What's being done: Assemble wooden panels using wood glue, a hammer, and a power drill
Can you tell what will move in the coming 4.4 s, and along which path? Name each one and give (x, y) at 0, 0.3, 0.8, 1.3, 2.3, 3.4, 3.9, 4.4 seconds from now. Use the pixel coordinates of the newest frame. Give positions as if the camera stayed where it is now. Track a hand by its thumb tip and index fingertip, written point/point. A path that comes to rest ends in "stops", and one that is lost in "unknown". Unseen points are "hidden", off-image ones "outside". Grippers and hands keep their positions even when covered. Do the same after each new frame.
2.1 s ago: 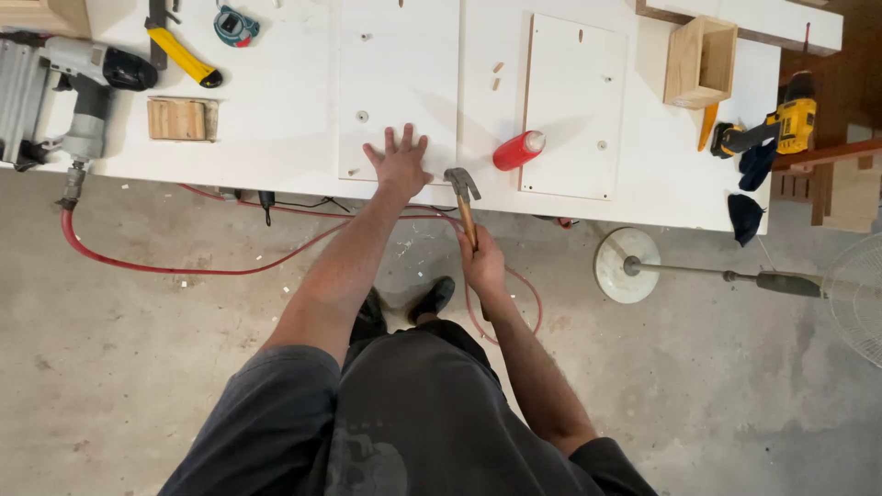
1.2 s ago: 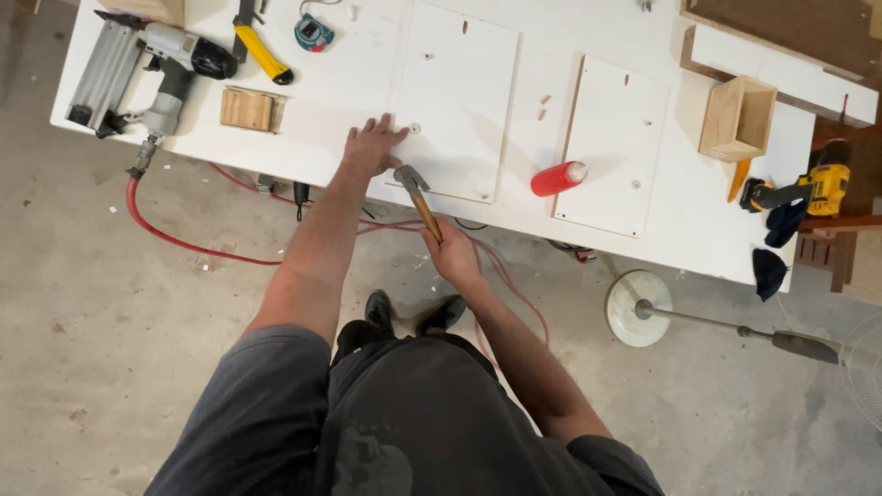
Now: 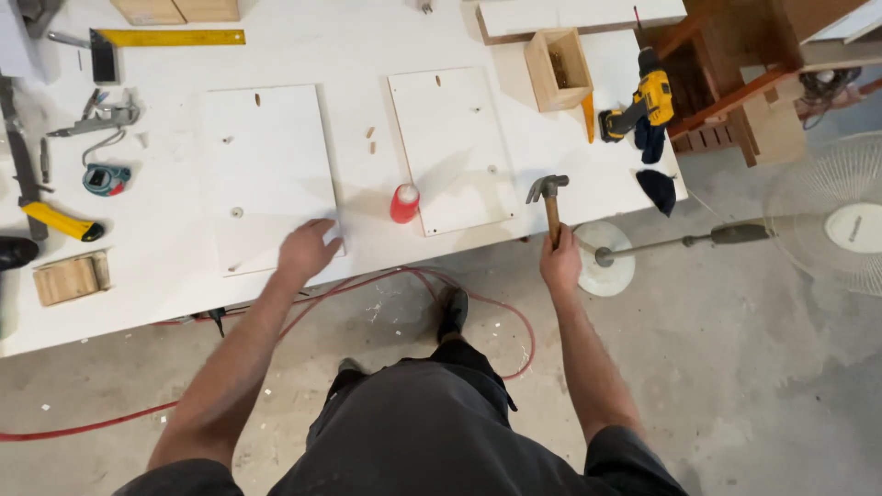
claw hammer with wooden handle: (554, 229) (568, 188) stops
red glue bottle: (404, 203) (399, 201) (450, 186) (509, 160) (466, 197) (461, 202) (448, 211) (557, 192)
left hand: (337, 240)/(333, 223) (424, 210)/(396, 186) (472, 175)/(442, 179) (429, 219)/(430, 200) (424, 225)/(421, 203) stops
right hand: (546, 236)/(561, 222) (564, 197)/(576, 184) (526, 189)/(495, 195) (539, 140)/(518, 133) (441, 207)/(453, 193) (438, 208)/(452, 196) (422, 234)/(434, 214) (544, 187)/(555, 185)

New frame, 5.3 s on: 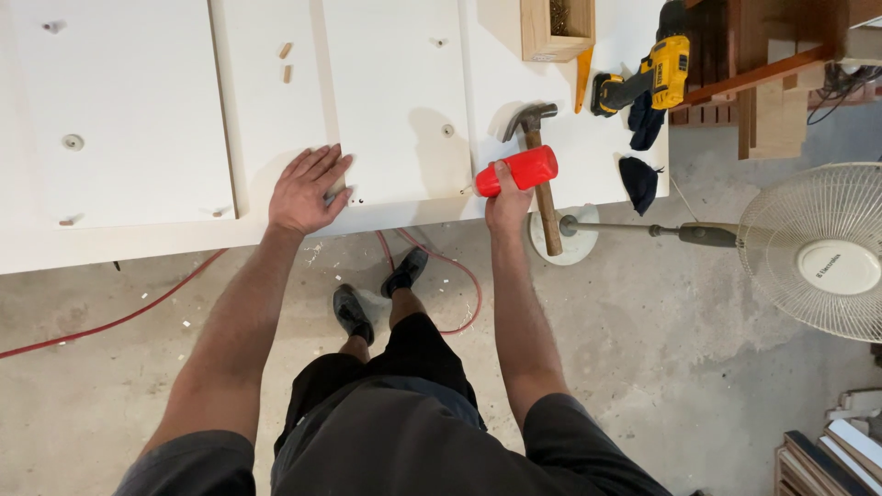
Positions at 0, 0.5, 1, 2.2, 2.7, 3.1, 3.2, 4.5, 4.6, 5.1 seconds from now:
red glue bottle: (515, 171) (463, 156) (538, 70) stops
small wooden dowel: (287, 73) (287, 73) hidden (366, 194) (366, 193) (372, 198) stops
small wooden dowel: (285, 50) (285, 50) (285, 50) (285, 50) (285, 50) (285, 50) (285, 50) (475, 193) stops
left hand: (351, 188)/(352, 157) (351, 190)/(352, 158) (302, 81)/(290, 74) (346, 210)/(357, 194) (348, 209)/(359, 194) (352, 212)/(363, 196) (348, 203)/(359, 188) (448, 202)/(447, 188) stops
right hand: (498, 162)/(518, 160) (455, 177)/(475, 142) (528, 68)/(531, 62) (378, 198)/(377, 197) (378, 199)/(379, 202) (377, 195)/(379, 193) (375, 200)/(380, 195) (471, 197)/(472, 191) stops

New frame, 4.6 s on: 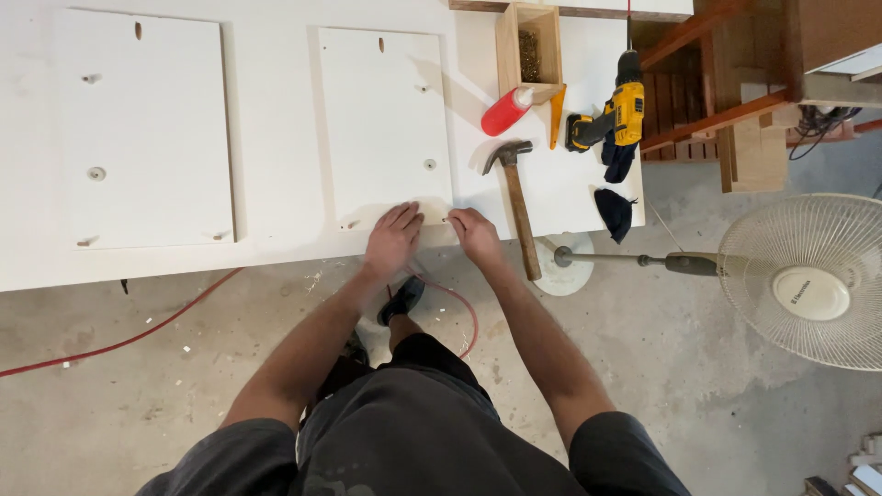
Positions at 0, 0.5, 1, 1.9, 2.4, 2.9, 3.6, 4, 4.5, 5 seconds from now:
claw hammer with wooden handle: (517, 204) (517, 204) (517, 204) (517, 204) (517, 204) (517, 204) (500, 266) (482, 262) (479, 260) (475, 258)
left hand: (419, 229)/(422, 216) (420, 230)/(425, 213) (419, 231)/(427, 213) (417, 235)/(430, 214) (422, 241)/(433, 218) (418, 232)/(426, 214) (423, 187)/(427, 170) stops
right hand: (447, 218)/(447, 215) (447, 218)/(447, 217) (449, 218)/(448, 216) (446, 220)/(455, 213) (448, 223)/(456, 215) (485, 223)/(489, 221) (486, 257)/(490, 262) (461, 254)/(472, 263) (456, 250)/(469, 253) (456, 250)/(466, 253)

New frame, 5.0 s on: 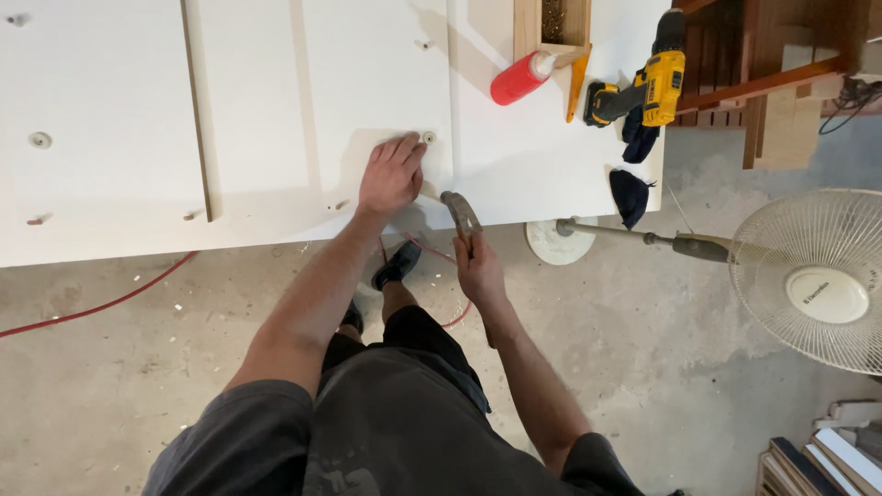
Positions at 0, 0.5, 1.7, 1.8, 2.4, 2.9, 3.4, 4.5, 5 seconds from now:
claw hammer with wooden handle: (473, 251) (482, 257) (532, 204) stops
left hand: (419, 165)/(425, 146) (420, 167)/(426, 149) (479, 290)/(469, 290) (454, 287)/(449, 282) (350, 286)/(382, 273) (267, 319)/(307, 300) (248, 330)/(329, 306) (323, 167)/(315, 166) (317, 138)/(308, 123)
right hand: (452, 241)/(463, 244) (462, 245)/(472, 251) (483, 201)/(489, 191) (457, 216)/(465, 189) (440, 258)/(405, 253) (361, 335)/(314, 311) (293, 488)/(258, 406) (440, 111)/(435, 102) (445, 132)/(446, 111)

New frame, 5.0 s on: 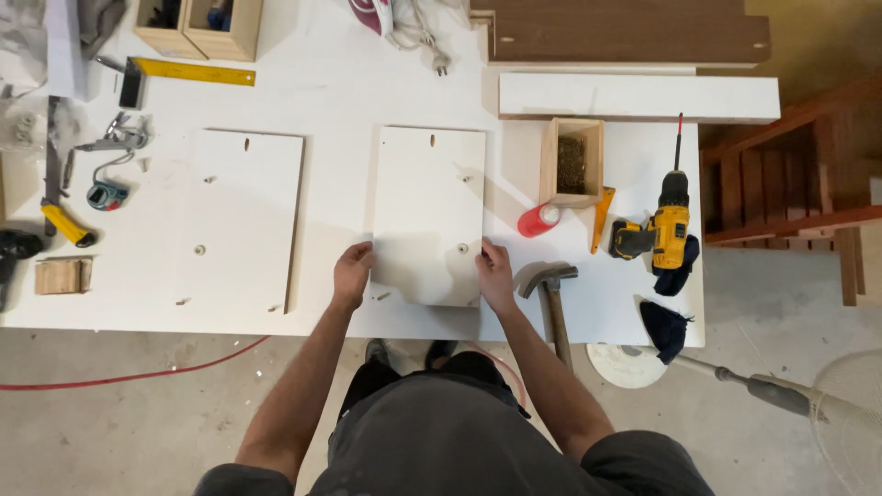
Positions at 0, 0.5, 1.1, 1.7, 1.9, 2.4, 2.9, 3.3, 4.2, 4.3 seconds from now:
white panel with drilled holes: (238, 220) (238, 220) (238, 220) (238, 220) (238, 220) (238, 220) (238, 220) (238, 220) (242, 217) (257, 215)
left hand: (372, 256)/(369, 244) (413, 301)/(406, 269) (291, 334)/(331, 326) (309, 355)/(307, 376) (350, 356)/(347, 362) (448, 308)/(444, 264) (393, 344)/(378, 354) (407, 391)/(380, 333) (261, 363)/(257, 365) (219, 335)/(214, 339)
right hand: (479, 255)/(482, 238) (421, 272)/(410, 284) (344, 354)/(344, 336) (389, 323)/(424, 290) (434, 345)/(455, 325) (484, 347)/(485, 352) (484, 296)/(489, 299) (380, 328)/(344, 338) (253, 304)/(287, 297) (265, 287)/(291, 288)

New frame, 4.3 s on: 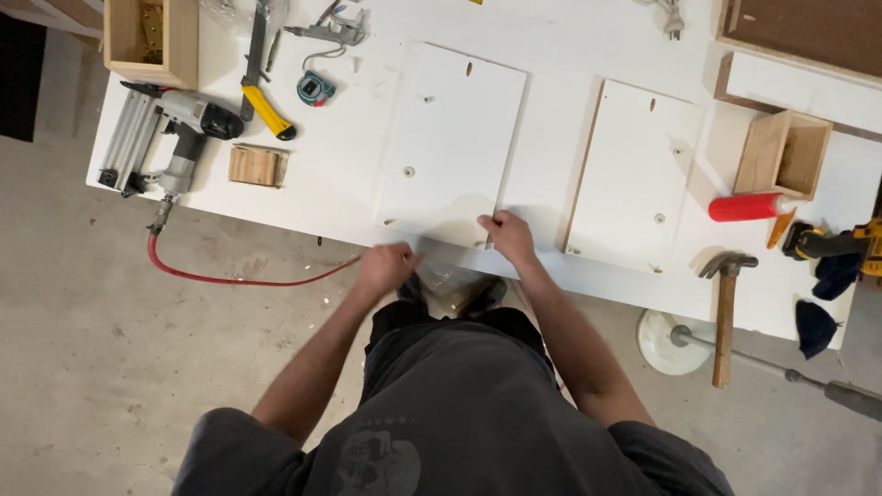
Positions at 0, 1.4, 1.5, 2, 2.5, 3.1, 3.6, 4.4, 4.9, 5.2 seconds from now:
white panel with drilled holes: (452, 143) (401, 138) (400, 136) stops
long narrow white board: (809, 95) (809, 95) (809, 95) (809, 95) (809, 95) (833, 98) (829, 98) outside (607, 338) (489, 368)
left hand: (422, 259)/(410, 262) (347, 168)/(336, 160) (347, 171)/(338, 161) (515, 253)/(525, 212) (586, 194)/(573, 194) (638, 175)/(616, 180) (645, 177)/(620, 180) (658, 177)/(631, 182) (614, 358)/(616, 366) (490, 397)/(495, 397)
right hand: (477, 219)/(489, 225) (430, 193)/(452, 172) (429, 194)/(452, 171) (535, 238)/(514, 225) (811, 220)/(798, 221) (859, 111)/(851, 71) (830, 117)/(830, 69) outside (636, 408)/(682, 350) (588, 434)/(630, 374)

